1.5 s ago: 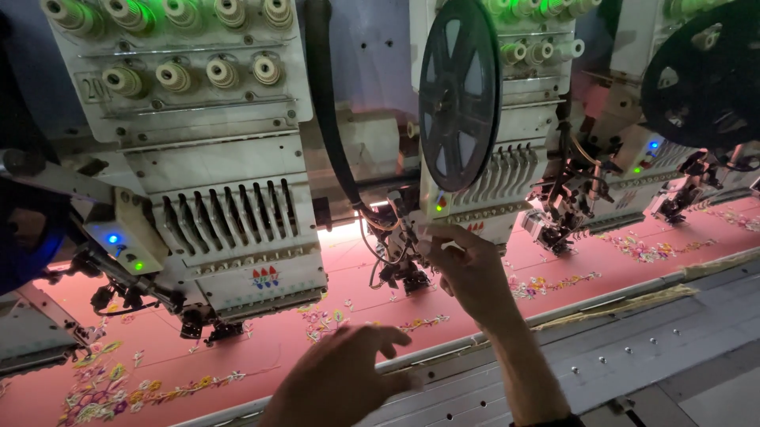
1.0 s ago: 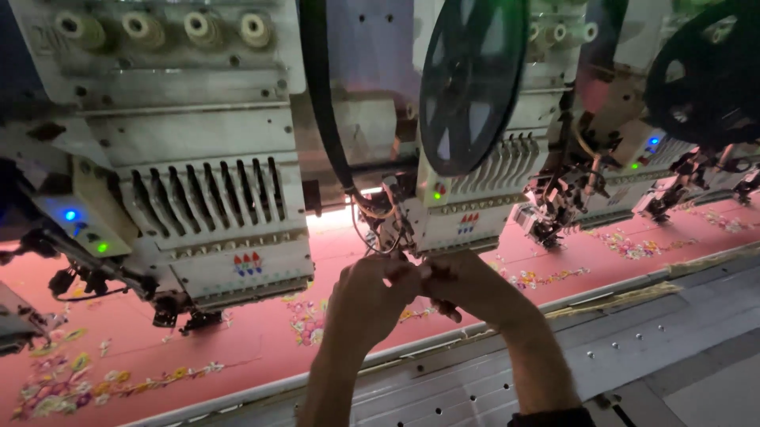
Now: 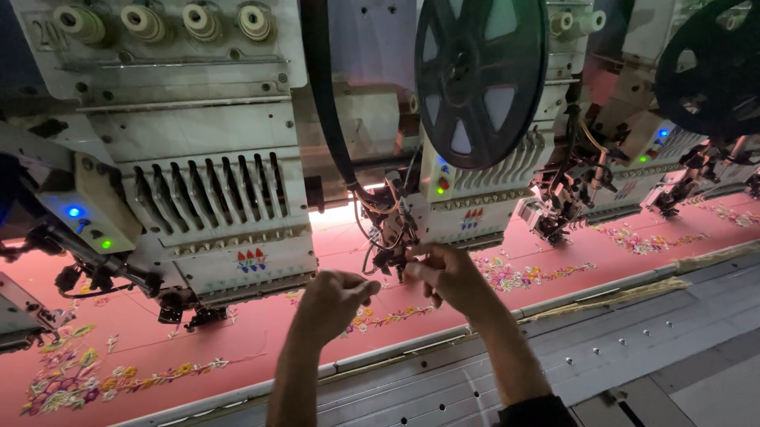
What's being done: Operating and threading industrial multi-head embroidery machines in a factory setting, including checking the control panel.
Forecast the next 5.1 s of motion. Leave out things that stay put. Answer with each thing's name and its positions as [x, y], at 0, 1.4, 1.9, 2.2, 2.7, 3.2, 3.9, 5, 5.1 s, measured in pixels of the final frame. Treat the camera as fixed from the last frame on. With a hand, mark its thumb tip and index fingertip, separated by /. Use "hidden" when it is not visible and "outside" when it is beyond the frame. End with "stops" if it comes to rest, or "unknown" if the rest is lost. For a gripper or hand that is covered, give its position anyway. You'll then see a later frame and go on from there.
thin embroidery thread: [389, 278] [357, 296] [372, 287] [373, 295] [368, 307] [365, 289] stops
left hand: [377, 287]/[376, 301] [354, 289]/[350, 310] [359, 280]/[362, 300] [365, 285]/[367, 299] [355, 304]/[351, 326] [352, 283]/[356, 295] [355, 286]/[358, 295] [362, 289]/[362, 292] [363, 289]/[363, 293]
right hand: [408, 269]/[407, 259] [377, 225]/[388, 255] [389, 290]/[380, 295] [380, 303]/[381, 315] [379, 306]/[384, 321] [379, 294]/[377, 288] [379, 295]/[381, 282] [377, 293]/[376, 305] [377, 294]/[376, 305]

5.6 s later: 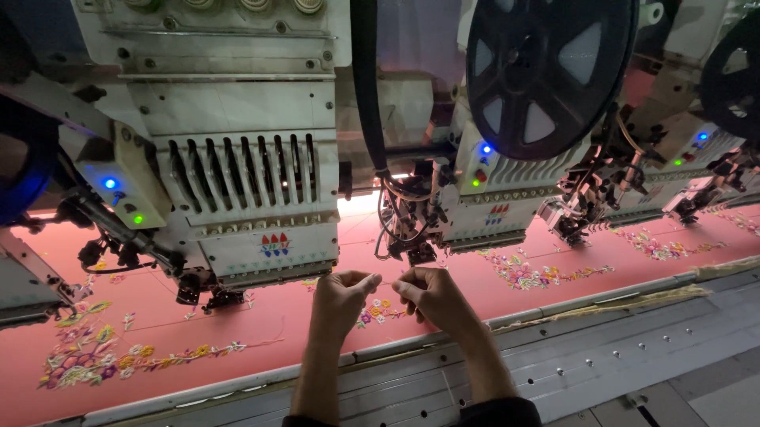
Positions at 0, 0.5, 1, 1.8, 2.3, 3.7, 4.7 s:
thin embroidery thread: [387, 281] [391, 281] [391, 283] [390, 284] [386, 280] [396, 273] [396, 267]
right hand: [397, 284]/[394, 292] [401, 281]/[399, 291] [399, 283]/[397, 292] [398, 286]/[397, 295] [404, 262]/[393, 288] [409, 277]/[408, 273] [408, 270]/[406, 271]

